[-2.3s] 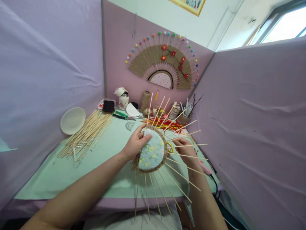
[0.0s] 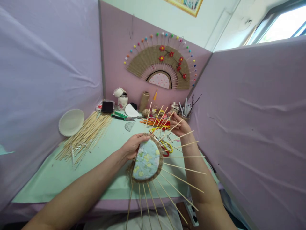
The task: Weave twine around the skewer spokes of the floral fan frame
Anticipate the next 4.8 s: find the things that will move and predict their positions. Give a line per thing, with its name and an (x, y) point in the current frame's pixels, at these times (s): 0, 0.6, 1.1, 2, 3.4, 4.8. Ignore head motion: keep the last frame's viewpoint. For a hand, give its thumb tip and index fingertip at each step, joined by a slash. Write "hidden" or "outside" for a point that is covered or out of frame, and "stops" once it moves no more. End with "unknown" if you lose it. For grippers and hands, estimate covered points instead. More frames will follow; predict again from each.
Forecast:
strand of jute twine: (165, 130) (169, 135) (162, 143) (168, 146) (183, 138) (164, 164)
left hand: (151, 138)/(153, 136) (152, 138)/(153, 137) (151, 138)/(153, 136) (151, 144)/(155, 138) (152, 142)/(152, 139) (148, 149)/(155, 146)
right hand: (173, 113)/(173, 114) (179, 120)/(180, 122) (166, 141)/(171, 145) (175, 141)/(178, 146) (201, 129)/(203, 127) (163, 170)/(169, 178)

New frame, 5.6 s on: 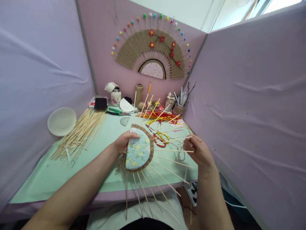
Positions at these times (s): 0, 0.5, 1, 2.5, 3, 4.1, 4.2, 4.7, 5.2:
floral fan frame with skewer spokes: (139, 148) (139, 146) (137, 140) (139, 139) (138, 134) (149, 129) (150, 129) (136, 129) (135, 130)
strand of jute twine: (180, 148) (180, 148) (156, 153) (165, 151) (162, 155) hidden hidden (158, 155) (154, 142)
left hand: (140, 138)/(145, 138) (137, 134)/(144, 133) (132, 127)/(141, 121) (133, 127)/(140, 125) (133, 124)/(136, 123) unknown
right hand: (189, 136)/(188, 141) (190, 139)/(189, 143) (157, 159)/(159, 164) (151, 148)/(149, 143) (142, 151)/(144, 136) unknown

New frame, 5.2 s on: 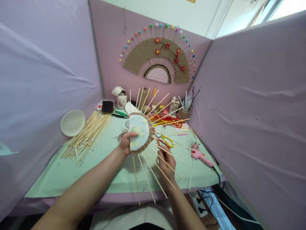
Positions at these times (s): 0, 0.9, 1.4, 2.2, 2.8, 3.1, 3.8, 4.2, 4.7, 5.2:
floral fan frame with skewer spokes: (140, 132) (138, 131) (134, 127) (133, 126) (134, 126) (136, 127) (130, 125) (133, 126) (131, 125) (134, 126)
strand of jute twine: (158, 146) (173, 157) (167, 156) (148, 150) (164, 154) (174, 159) (146, 151) (143, 153) (147, 151) (172, 156)
left hand: (138, 135)/(147, 125) (135, 135)/(146, 124) (131, 129)/(140, 120) (131, 127)/(141, 120) (132, 127)/(140, 120) (135, 129)/(142, 121) (131, 124)/(137, 119) (132, 125)/(139, 120) (131, 124)/(136, 118) (134, 126)/(138, 118)
right hand: (159, 152)/(157, 147) (190, 143)/(188, 147) (173, 148)/(171, 149) (148, 158)/(145, 159) (171, 148)/(171, 155) (185, 147)/(184, 150) (147, 159)/(146, 163) (142, 163)/(141, 166) (150, 158)/(149, 161) (179, 148)/(180, 153)

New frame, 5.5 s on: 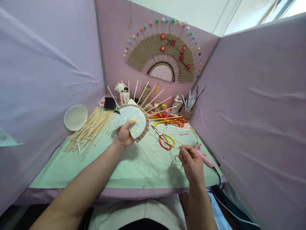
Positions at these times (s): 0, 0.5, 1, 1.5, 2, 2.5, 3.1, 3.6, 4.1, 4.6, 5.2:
strand of jute twine: (175, 156) (169, 154) (144, 147) (146, 147) (146, 147) (147, 148) (173, 154) (175, 154) (170, 149) (145, 148) (158, 154)
left hand: (136, 122)/(139, 115) (134, 120)/(136, 113) (132, 118)/(139, 115) (145, 127)/(142, 117) (145, 127)/(146, 121) (145, 126)/(146, 121) (143, 125)/(143, 119) (143, 126)/(144, 120) (140, 122)/(140, 117) (142, 123)/(140, 116) (147, 126)/(145, 120)
right hand: (182, 148)/(180, 149) (174, 147)/(172, 145) (143, 157)/(140, 157) (145, 157)/(142, 156) (145, 157)/(142, 157) (146, 158)/(143, 157) (178, 147)/(176, 148) (182, 148)/(180, 148) (174, 148)/(172, 148) (146, 158)/(143, 158) (139, 164)/(135, 165)

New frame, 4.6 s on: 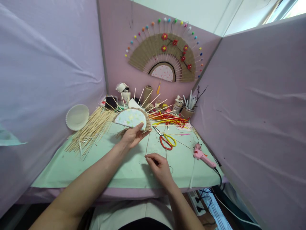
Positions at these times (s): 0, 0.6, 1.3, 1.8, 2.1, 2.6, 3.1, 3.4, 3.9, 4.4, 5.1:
floral fan frame with skewer spokes: (132, 119) (137, 121) (135, 120) (135, 120) (139, 122) (143, 125) (152, 134) (155, 137) (150, 131) (141, 123) (157, 139)
strand of jute twine: (147, 148) (160, 154) (147, 151) (163, 147) (174, 148) (174, 150) (176, 147) (175, 147) (174, 148) (184, 156) (179, 146)
left hand: (144, 123)/(142, 116) (148, 126)/(147, 120) (149, 129)/(147, 120) (149, 130)/(148, 121) (152, 134)/(152, 128) (151, 134)/(153, 131) (158, 145)/(159, 142) (159, 149)/(163, 149) (156, 143)/(157, 141) (149, 133)/(150, 130) (156, 152)/(162, 150)
right hand: (148, 158)/(145, 158) (140, 164)/(136, 164) (145, 164)/(142, 165) (166, 154)/(164, 154) (179, 149)/(177, 149) (179, 150)/(177, 151) (181, 145)/(180, 146) (180, 144)/(179, 147) (178, 147)/(178, 147) (188, 152)/(187, 153) (183, 144)/(182, 146)

